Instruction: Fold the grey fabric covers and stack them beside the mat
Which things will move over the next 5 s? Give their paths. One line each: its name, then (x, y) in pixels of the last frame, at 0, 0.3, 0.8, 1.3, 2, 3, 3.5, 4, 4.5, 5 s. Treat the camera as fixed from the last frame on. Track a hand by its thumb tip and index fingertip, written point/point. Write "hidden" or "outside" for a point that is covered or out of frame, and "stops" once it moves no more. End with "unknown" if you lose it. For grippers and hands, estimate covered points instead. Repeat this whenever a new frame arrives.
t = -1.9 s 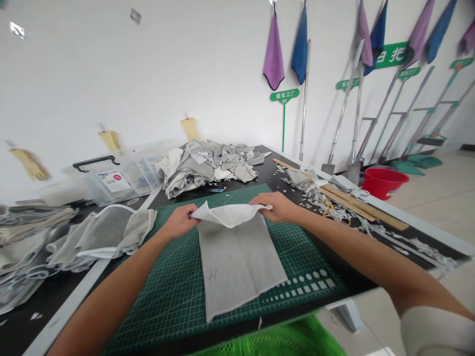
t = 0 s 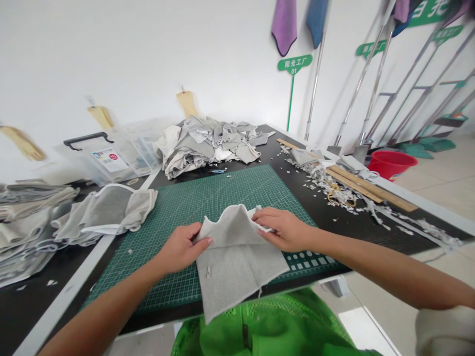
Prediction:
light grey rectangular fabric cover: (239, 257) (238, 261) (237, 253) (233, 255) (232, 257) (231, 257) (234, 256) (234, 266) stops
left hand: (209, 240)/(203, 242) (209, 243)/(205, 245) (195, 215)/(193, 210) (206, 271)/(207, 265) (201, 278)/(204, 275) (188, 208)/(188, 212) (205, 222)/(206, 204) (168, 294)/(191, 276) (192, 244)/(198, 235) (166, 297)/(198, 266)
right hand: (263, 235)/(255, 231) (261, 242)/(255, 239) (260, 207)/(263, 209) (258, 226)/(260, 216) (256, 229)/(255, 212) (261, 221)/(255, 212) (270, 241)/(248, 234) unknown

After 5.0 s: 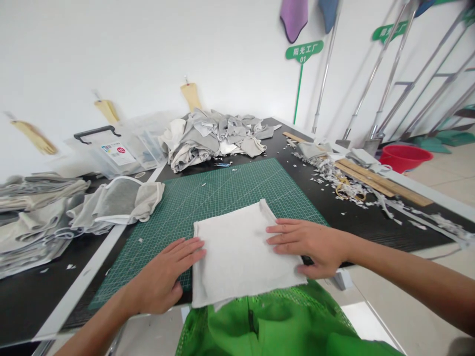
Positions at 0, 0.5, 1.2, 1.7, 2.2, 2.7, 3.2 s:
light grey rectangular fabric cover: (241, 255) (244, 255) (234, 241) (236, 246) (235, 246) (233, 246) (230, 250)
left hand: (177, 282)/(207, 255) (189, 259)/(199, 256) (190, 224)/(191, 225) (189, 233)/(185, 223) (194, 242)/(198, 224) (190, 233)/(196, 223) (192, 237)/(197, 232)
right hand: (302, 272)/(273, 253) (302, 250)/(286, 249) (264, 194)/(264, 199) (261, 215)/(258, 208) (261, 216)/(255, 211) (252, 214)/(247, 207) (252, 213)/(247, 207)

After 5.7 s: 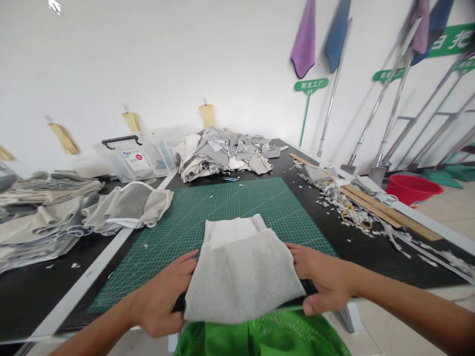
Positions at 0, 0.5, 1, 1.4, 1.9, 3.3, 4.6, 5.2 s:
light grey rectangular fabric cover: (242, 272) (242, 269) (245, 238) (248, 242) (261, 232) (249, 221) stops
left hand: (191, 316)/(210, 292) (207, 250)/(205, 257) (203, 219)/(202, 219) (212, 218)/(211, 221) (234, 199)/(233, 202) (217, 206)/(214, 212) (240, 210)/(245, 206) (242, 210)/(243, 191)
right hand: (302, 303)/(294, 294) (269, 236)/(277, 245) (287, 224)/(287, 227) (290, 237)/(283, 237) (308, 225)/(304, 228) (276, 193)/(277, 197) (248, 235)/(247, 220) (249, 235)/(247, 219)

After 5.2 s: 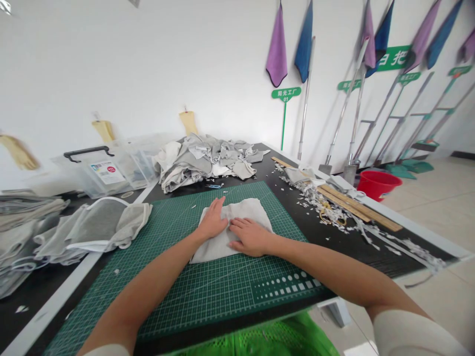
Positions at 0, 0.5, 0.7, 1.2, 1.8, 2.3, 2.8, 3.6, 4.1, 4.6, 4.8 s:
light grey rectangular fabric cover: (233, 227) (232, 228) (229, 230) (227, 229) (229, 229) (229, 222) (248, 222) (255, 218) (259, 217) (255, 217) (226, 225)
left hand: (225, 218)/(225, 199) (227, 225)/(224, 212) (218, 220)/(204, 211) (209, 214)/(202, 213) (215, 229)/(216, 229) (211, 221)/(213, 219) (239, 209)/(238, 209) (241, 206)/(236, 205) (251, 215)/(249, 206) (242, 220)/(243, 217) (219, 221)/(222, 217)

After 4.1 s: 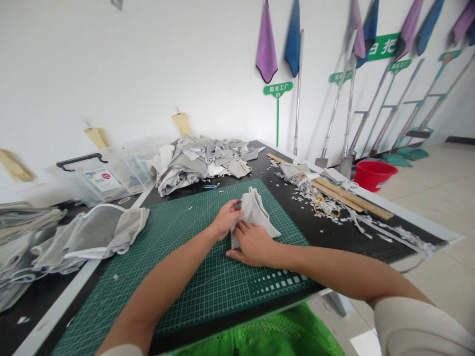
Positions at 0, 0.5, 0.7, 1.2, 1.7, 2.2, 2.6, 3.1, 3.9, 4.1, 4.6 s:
light grey rectangular fabric cover: (254, 215) (250, 214) (223, 224) (156, 226) (128, 222) (131, 216) (128, 219) (130, 226) stops
left hand: (245, 213)/(244, 204) (237, 219)/(238, 215) (215, 220)/(218, 217) (143, 214)/(149, 207) (110, 204)/(100, 201) (146, 223)/(147, 227) (128, 233)/(131, 236) (174, 220)/(179, 218) (194, 197)/(196, 197) (197, 196)/(197, 193) (198, 194)/(197, 191)
right hand: (228, 255)/(233, 229) (227, 255)/(231, 226) (227, 257)/(230, 229) (227, 250)/(228, 235) (227, 250)/(229, 236) (228, 250)/(230, 236) (228, 249)/(230, 236) (227, 256)/(223, 243) (205, 213)/(203, 210) (201, 194)/(202, 194) (203, 173)/(204, 172)

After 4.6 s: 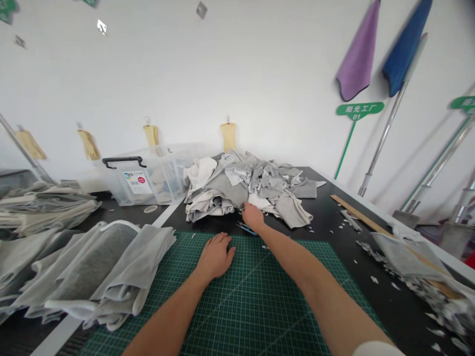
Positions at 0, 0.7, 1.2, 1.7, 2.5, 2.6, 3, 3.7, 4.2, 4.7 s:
grey fabric cover with white trim: (226, 188) (228, 186) (235, 230) outside outside outside outside outside outside outside
left hand: (233, 248)/(232, 239) (230, 249)/(231, 239) (226, 240)/(191, 225) (199, 277)/(200, 259) (266, 353)/(271, 323) outside/(283, 325) (260, 342)/(268, 310) (240, 335)/(231, 297) (217, 318)/(211, 286) (231, 322)/(221, 290)
right hand: (244, 210)/(245, 207) (260, 189)/(259, 192) (269, 227)/(269, 228) (339, 283)/(339, 288) outside/(283, 354) outside (314, 351)/outside (337, 338)/(327, 341) outside/(327, 335) outside

